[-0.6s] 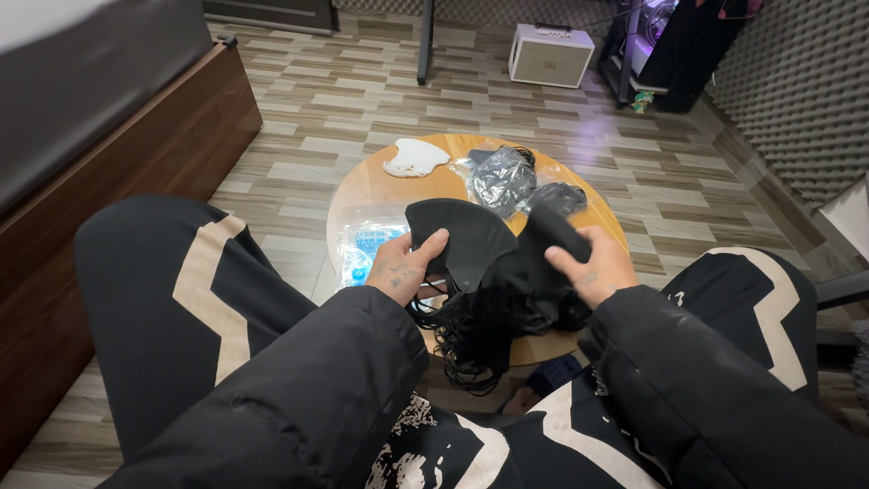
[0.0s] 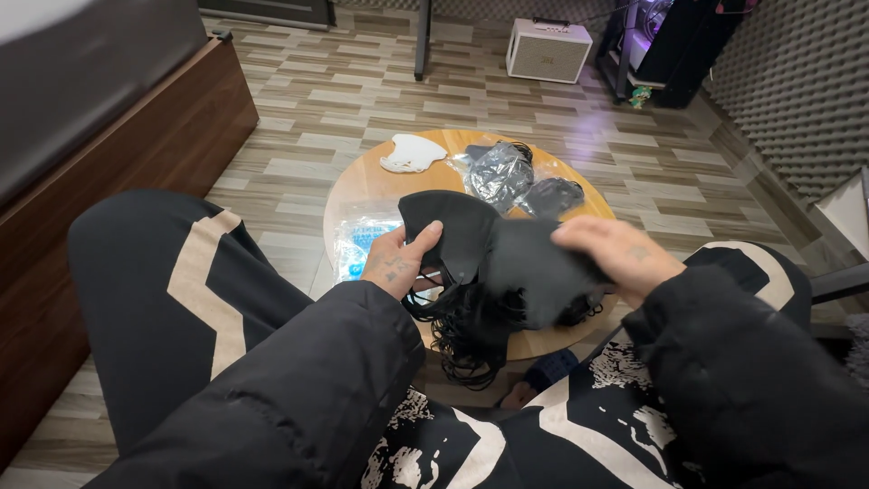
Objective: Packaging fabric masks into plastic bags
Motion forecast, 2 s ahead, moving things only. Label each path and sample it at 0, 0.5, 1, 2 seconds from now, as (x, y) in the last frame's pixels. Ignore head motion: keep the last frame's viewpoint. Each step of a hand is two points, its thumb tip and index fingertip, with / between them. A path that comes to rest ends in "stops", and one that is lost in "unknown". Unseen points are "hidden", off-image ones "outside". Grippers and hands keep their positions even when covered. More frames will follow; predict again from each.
stack of black fabric masks: (452, 238) (460, 245) (476, 258) (478, 277)
single black fabric mask: (536, 269) (483, 261) (487, 255) (485, 274)
left hand: (445, 223)/(440, 233) (474, 230)/(470, 245) (479, 235)/(473, 256) (448, 205)/(463, 212)
right hand: (557, 233)/(551, 236) (503, 240)/(513, 231) (505, 227)/(519, 220) (498, 242)/(487, 253)

